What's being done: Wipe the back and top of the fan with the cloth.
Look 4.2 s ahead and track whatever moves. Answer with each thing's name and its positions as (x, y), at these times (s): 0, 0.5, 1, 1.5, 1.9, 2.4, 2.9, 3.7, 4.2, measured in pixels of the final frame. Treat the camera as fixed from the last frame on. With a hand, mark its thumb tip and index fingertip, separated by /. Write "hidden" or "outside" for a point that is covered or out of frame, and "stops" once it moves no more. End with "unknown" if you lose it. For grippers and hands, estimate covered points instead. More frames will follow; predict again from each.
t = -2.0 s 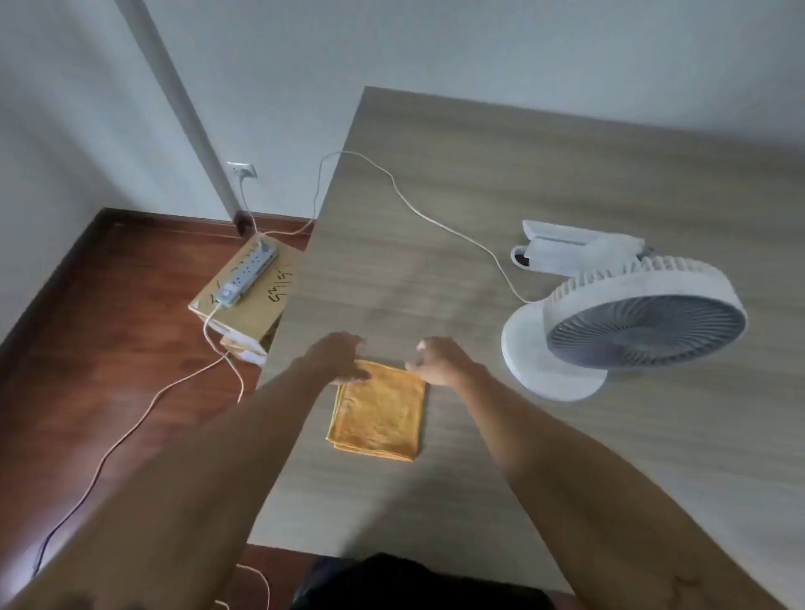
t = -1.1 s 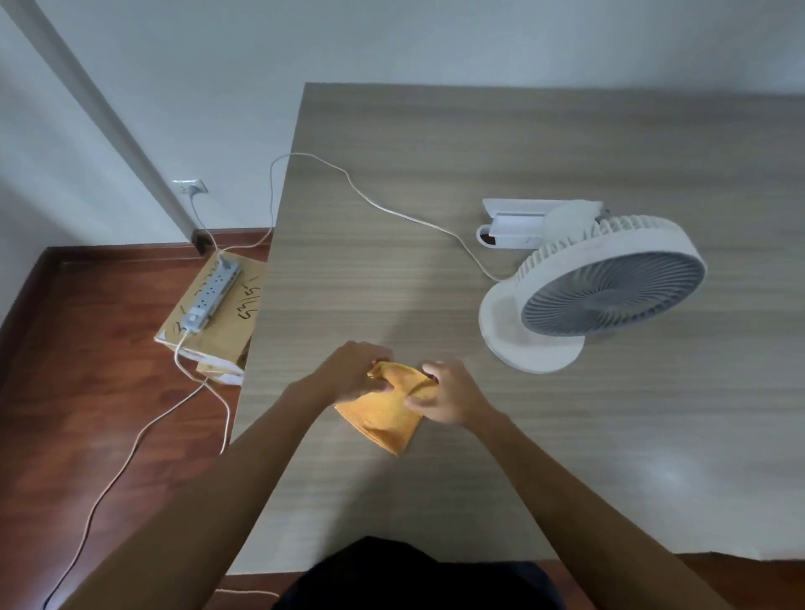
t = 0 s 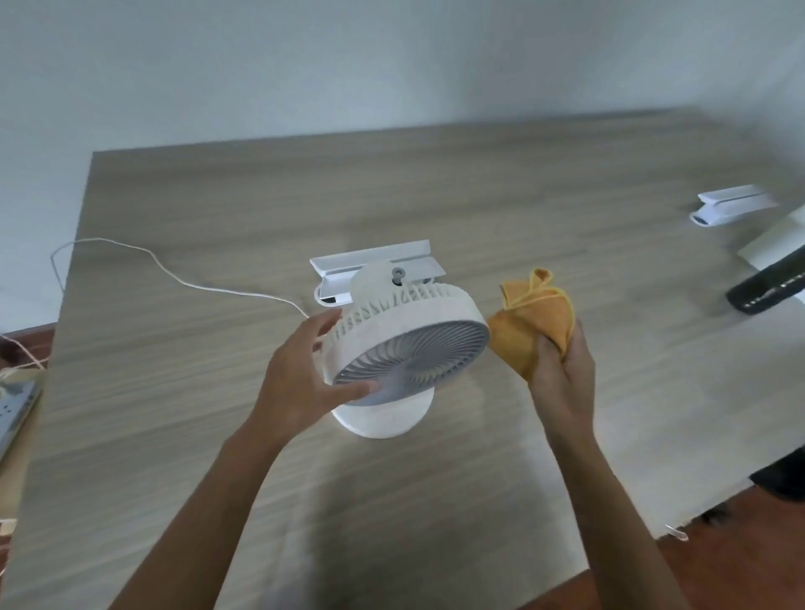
yellow cloth: (531, 322) (472, 294) (391, 292) (471, 297) (493, 345) (424, 298) (417, 296) (476, 330) (476, 328)
white desk fan: (400, 348) (393, 349) (438, 334) (398, 349) (405, 350) (396, 362) (394, 357) (399, 348) (395, 348)
left hand: (382, 392)/(348, 310) (378, 375)/(352, 320) (358, 365)/(355, 344) (383, 374)/(359, 319) (378, 377)/(355, 324) (384, 377)/(361, 330) (381, 370)/(360, 321) (375, 376)/(353, 319) (368, 375)/(353, 321)
right hand: (540, 333)/(544, 302) (472, 322)/(472, 289) (357, 343)/(348, 308) (476, 326)/(469, 301) (494, 346)/(465, 338) (411, 316)/(398, 287) (424, 307)/(420, 284) (474, 338)/(479, 311) (459, 350)/(478, 310)

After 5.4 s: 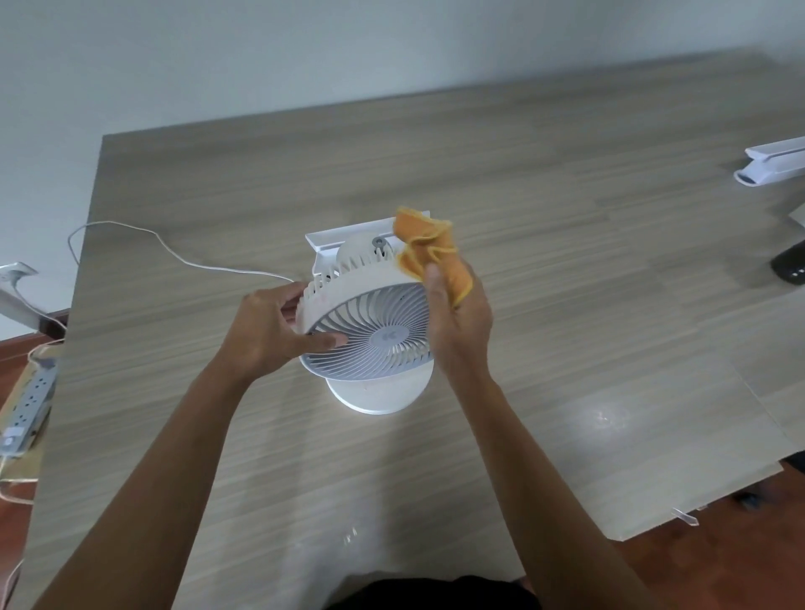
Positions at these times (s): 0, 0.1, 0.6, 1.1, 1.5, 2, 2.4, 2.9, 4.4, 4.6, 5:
yellow cloth: (430, 252) (379, 256) (473, 305) (376, 246) (322, 272) (327, 274) (336, 308) (316, 371) (297, 311) (300, 292) (313, 281)
white desk fan: (375, 323) (366, 322) (379, 319) (362, 321) (387, 321) (394, 332) (390, 322) (373, 326) (381, 317) (378, 325) (386, 315)
left hand: (341, 345)/(328, 291) (343, 344)/(329, 295) (335, 348)/(326, 296) (335, 346)/(325, 294) (334, 359)/(315, 295) (437, 268)/(418, 229) (309, 291)/(312, 266) (292, 335)/(319, 324) (270, 317)/(290, 284) (373, 249)/(382, 242) (290, 271)/(308, 255)
right hand: (435, 265)/(427, 251) (378, 264)/(385, 237) (477, 312)/(441, 316) (386, 255)/(390, 235) (327, 290)/(331, 231) (440, 253)/(432, 281) (444, 260)/(440, 279) (437, 257)/(438, 284) (439, 256)/(441, 285) (439, 256)/(441, 285) (428, 250)/(432, 278)

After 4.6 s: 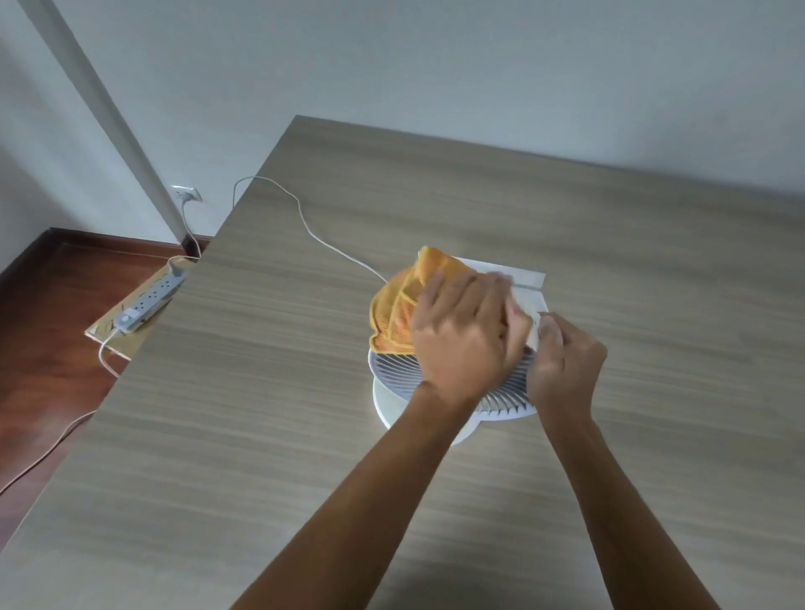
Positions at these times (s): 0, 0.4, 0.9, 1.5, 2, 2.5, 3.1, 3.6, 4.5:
yellow cloth: (405, 302) (420, 297) (391, 315) (449, 298) (410, 293) (442, 296) (393, 375) (415, 294) (521, 344)
left hand: (493, 291)/(501, 288) (406, 279)/(425, 272) (400, 293)/(427, 269) (440, 317)/(443, 268) (386, 292)/(416, 298) (442, 299)/(444, 267) (382, 339)/(405, 335) (514, 282)/(516, 269) (417, 368)/(411, 305)
right hand: (552, 324)/(541, 353) (543, 314)/(535, 343) (552, 323)/(545, 351) (549, 322)/(545, 345) (549, 320)/(547, 340) (555, 321)/(549, 343) (557, 317)/(555, 344) (544, 314)/(544, 340) (559, 333)/(542, 305)

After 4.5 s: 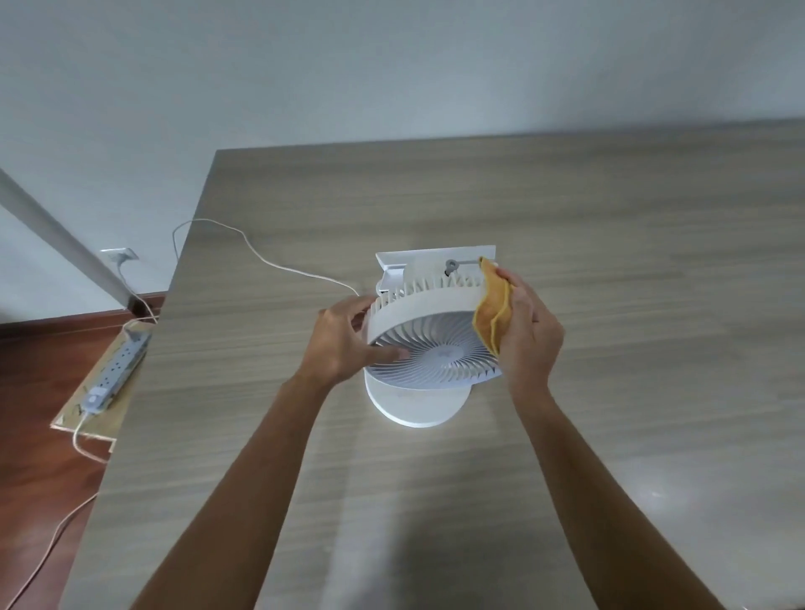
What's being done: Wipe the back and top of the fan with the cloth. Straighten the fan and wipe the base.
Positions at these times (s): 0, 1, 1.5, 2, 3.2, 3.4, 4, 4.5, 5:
yellow cloth: (492, 311) (499, 408) (483, 412) (486, 365) (445, 360) (432, 374) (429, 415) (377, 359) (409, 365)
left hand: (408, 358)/(387, 303) (408, 377)/(364, 303) (413, 419)/(372, 357) (417, 418)/(392, 367) (419, 431)/(391, 365) (418, 435)/(382, 361) (429, 423)/(419, 372) (365, 350)/(357, 348) (404, 364)/(406, 341)
right hand: (521, 292)/(501, 272) (510, 379)/(486, 377) (492, 388)/(479, 390) (500, 356)/(496, 352) (450, 366)/(445, 345) (439, 387)/(437, 362) (446, 409)/(450, 375) (459, 403)/(456, 388) (440, 433)/(456, 384)

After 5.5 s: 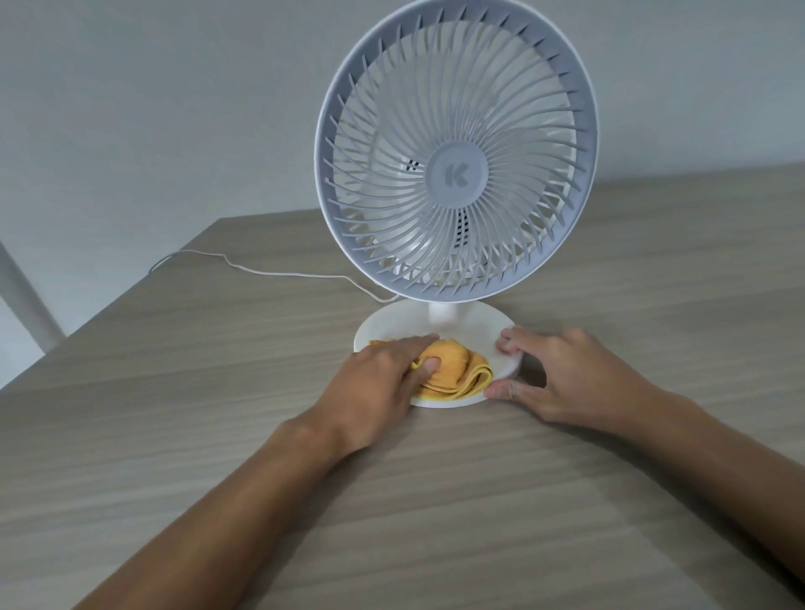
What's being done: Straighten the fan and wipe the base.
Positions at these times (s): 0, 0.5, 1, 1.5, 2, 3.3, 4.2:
yellow cloth: (450, 371) (409, 312) (464, 357) (412, 352) (421, 315) (428, 322) (472, 398)
left hand: (435, 355)/(441, 334) (406, 298)/(403, 303) (459, 366)/(467, 344) (382, 331)/(381, 347) (419, 314)/(407, 328) (393, 326)/(379, 322) (392, 328)/(405, 313)
right hand: (486, 389)/(496, 347) (489, 387)/(494, 343) (484, 390)/(496, 346) (488, 391)/(497, 346) (485, 393)/(496, 347) (482, 388)/(490, 344) (544, 346)/(507, 323)

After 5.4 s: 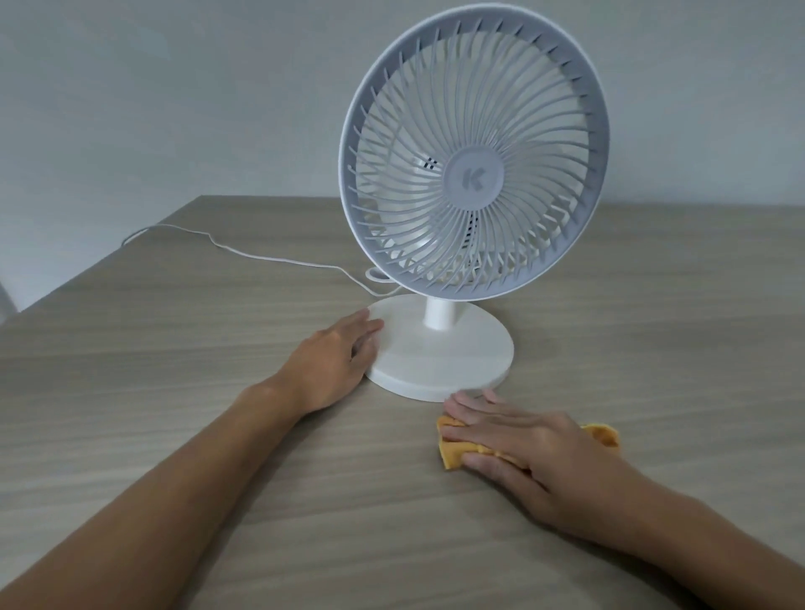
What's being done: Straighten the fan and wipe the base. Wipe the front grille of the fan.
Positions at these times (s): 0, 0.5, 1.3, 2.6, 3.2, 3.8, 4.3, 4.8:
yellow cloth: (484, 447) (442, 168) (386, 198) (390, 228) (401, 243) (405, 222) (375, 239) (419, 235)
left hand: (373, 338)/(381, 315) (281, 107)/(321, 121) (334, 154)/(362, 132) (335, 145)/(364, 131) (350, 149)/(366, 130) (344, 151)/(362, 136) stops
right hand: (463, 452)/(437, 423) (422, 156)/(435, 140) (379, 173)/(384, 159) (397, 242)/(385, 183) (409, 243)/(395, 198) (410, 232)/(396, 184) (371, 228)/(368, 175) (425, 228)/(417, 189)

